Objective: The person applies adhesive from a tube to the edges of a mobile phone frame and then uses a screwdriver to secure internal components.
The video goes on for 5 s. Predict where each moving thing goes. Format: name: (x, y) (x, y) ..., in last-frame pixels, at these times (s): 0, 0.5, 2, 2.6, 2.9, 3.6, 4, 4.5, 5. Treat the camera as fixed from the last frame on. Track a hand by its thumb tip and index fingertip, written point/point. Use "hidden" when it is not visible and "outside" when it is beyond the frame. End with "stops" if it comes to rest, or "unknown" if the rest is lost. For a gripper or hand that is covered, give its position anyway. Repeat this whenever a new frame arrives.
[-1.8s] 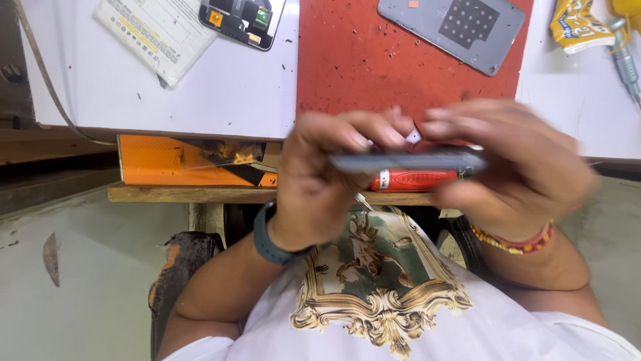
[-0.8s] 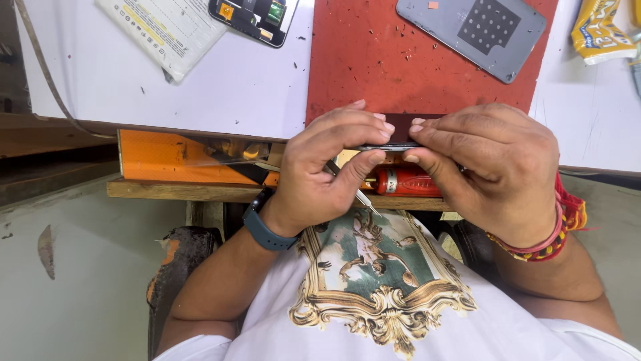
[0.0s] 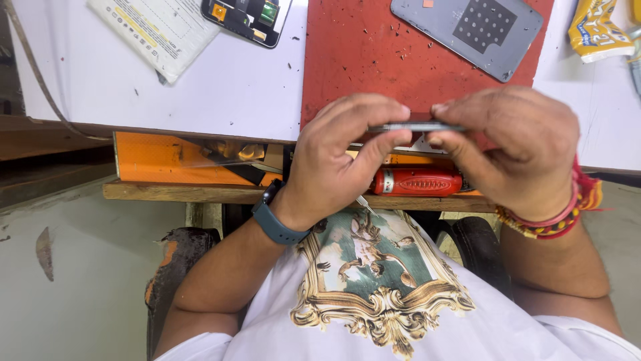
opened smartphone with orange flex cables: (419, 128) (434, 115) (434, 135) (446, 135) (459, 99) (436, 113) (418, 106) (416, 107) (442, 91)
left hand: (406, 139)/(402, 114) (411, 129)/(408, 104) (415, 151)/(411, 135) (424, 149)/(421, 136) (441, 103)/(435, 89) (430, 88)/(427, 62) (426, 82)/(425, 33) (416, 89)/(416, 42) (419, 101)/(421, 78)
right hand: (435, 131)/(449, 114) (455, 126)/(481, 119) (447, 152)/(448, 125) (464, 144)/(475, 129) (478, 107)/(494, 85) (473, 87)/(471, 58) (463, 78)/(458, 36) (458, 79)/(449, 35) (474, 104)/(478, 78)

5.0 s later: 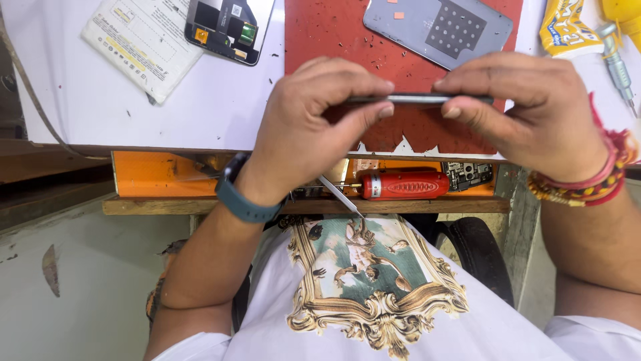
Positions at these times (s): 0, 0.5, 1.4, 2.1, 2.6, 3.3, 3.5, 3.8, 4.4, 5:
opened smartphone with orange flex cables: (413, 99) (415, 115) (409, 123) (362, 128) (366, 135) (383, 131) (386, 130) (387, 130) (385, 125) (375, 125)
left hand: (390, 109)/(389, 88) (412, 124)/(401, 113) (406, 135)/(398, 122) (342, 141)/(344, 134) (367, 154)/(287, 83) (374, 155)/(359, 128) (384, 154)/(375, 128) (389, 148)/(380, 131) (378, 139)/(361, 107) (334, 143)/(338, 117)
right hand: (445, 109)/(447, 85) (447, 125)/(449, 106) (449, 132)/(452, 113) (433, 162)/(413, 140) (424, 162)/(427, 144) (404, 148)/(423, 143) (405, 144)/(423, 141) (405, 146)/(420, 131) (404, 136)/(412, 123) (395, 138)/(404, 123)

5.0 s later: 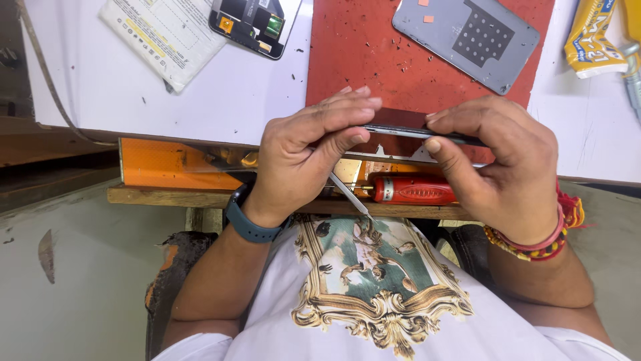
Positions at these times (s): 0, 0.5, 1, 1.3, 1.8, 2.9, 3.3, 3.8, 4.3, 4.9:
opened smartphone with orange flex cables: (409, 125) (398, 144) (394, 169) (411, 141) (405, 130) (413, 122) stops
silver-blue precision screwdriver: (635, 88) (635, 88) (635, 88) (635, 88) (635, 88) (635, 88) outside outside (602, 92) (554, 71)
metal tweezers: (345, 191) (345, 191) (345, 191) (345, 191) (345, 191) (364, 191) stops
left hand: (363, 141)/(370, 115) (365, 163)/(368, 112) (394, 156)/(386, 104) (412, 202)/(411, 135) (376, 173)/(405, 154) (369, 156)/(373, 140) stops
right hand: (426, 140)/(438, 125) (441, 164)/(443, 143) (420, 168)/(406, 145) (443, 156)/(423, 132) (444, 169)/(414, 170) (418, 199)/(416, 192) outside outside (622, 98)/(603, 92) (553, 80)/(570, 68)

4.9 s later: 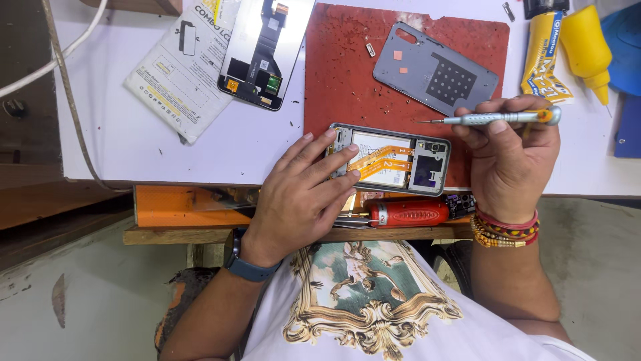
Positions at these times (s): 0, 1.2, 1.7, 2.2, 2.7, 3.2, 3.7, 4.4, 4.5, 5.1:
silver-blue precision screwdriver: (491, 118) (542, 141) stops
red precision screwdriver: hidden hidden hidden hidden (380, 187) (388, 197) (403, 240) (437, 106) (435, 106) (477, 99)
wooden drawer with orange lining: (311, 212) (311, 212) (320, 219) (310, 218) (307, 226) stops
left hand: (350, 192)/(355, 177) (328, 193)/(336, 181) (211, 189)/(211, 182) (229, 172)/(228, 170) (240, 173)/(239, 168) (285, 187)/(293, 175) (365, 258)/(373, 232) (318, 187)/(321, 169) (317, 186)/(321, 170) (330, 173)/(330, 158)
right hand: (498, 120)/(511, 111) (576, 126)/(587, 114) (432, 249)/(434, 241) (423, 250)/(431, 243) (426, 242)/(432, 237) (402, 210)/(409, 202) (425, 242)/(437, 227) (435, 106)/(445, 95) (428, 106)/(438, 98) (457, 109)/(454, 103)

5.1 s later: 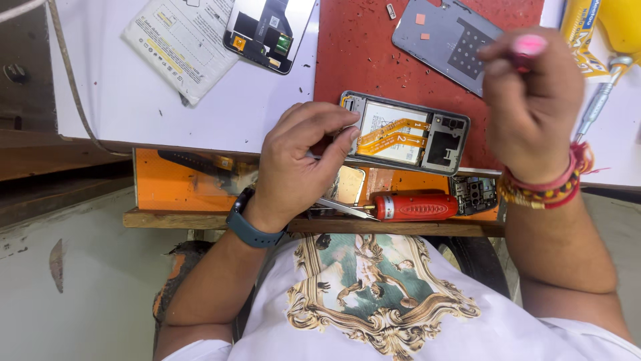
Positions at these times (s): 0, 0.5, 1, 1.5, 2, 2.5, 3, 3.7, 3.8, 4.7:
red precision screwdriver: (523, 52) (420, 83) (451, 134) (456, 142) (450, 155) (502, 131) (493, 133) (484, 130) (490, 132) (489, 124)
right hand: (497, 66)/(495, 58) (418, 88)/(417, 78) (442, 133)/(448, 130) (453, 141)/(443, 128) (449, 152)/(439, 135) (516, 120)/(509, 125) (483, 127)/(493, 127) (464, 142)/(485, 123) (463, 143)/(479, 122) (469, 135)/(485, 120)

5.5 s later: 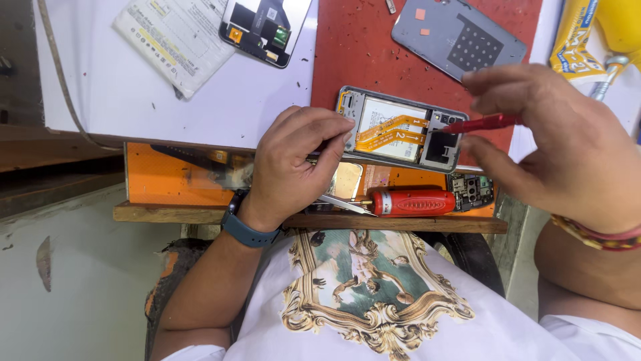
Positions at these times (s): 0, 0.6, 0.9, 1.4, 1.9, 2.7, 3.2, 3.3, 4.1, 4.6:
red precision screwdriver: (486, 122) (528, 46) hidden hidden hidden hidden (408, 94) (397, 88) (375, 95) (375, 85)
left hand: (341, 137)/(347, 122) (343, 135)/(350, 118) (335, 135)/(345, 115) (331, 129)/(345, 111) (333, 126)/(349, 102) (333, 123)/(340, 79) (332, 121)/(316, 68) (333, 122)/(317, 68) (336, 123)/(323, 71) (336, 125)/(326, 74)
right hand: (472, 133)/(492, 115) (504, 57)/(503, 20) (434, 75)/(432, 65) (420, 75)/(433, 71) (353, 117)/(360, 103) (361, 123)/(348, 106) (414, 74)/(436, 65) (401, 71)/(429, 67) (361, 102)/(384, 82) (359, 109)/(377, 79)

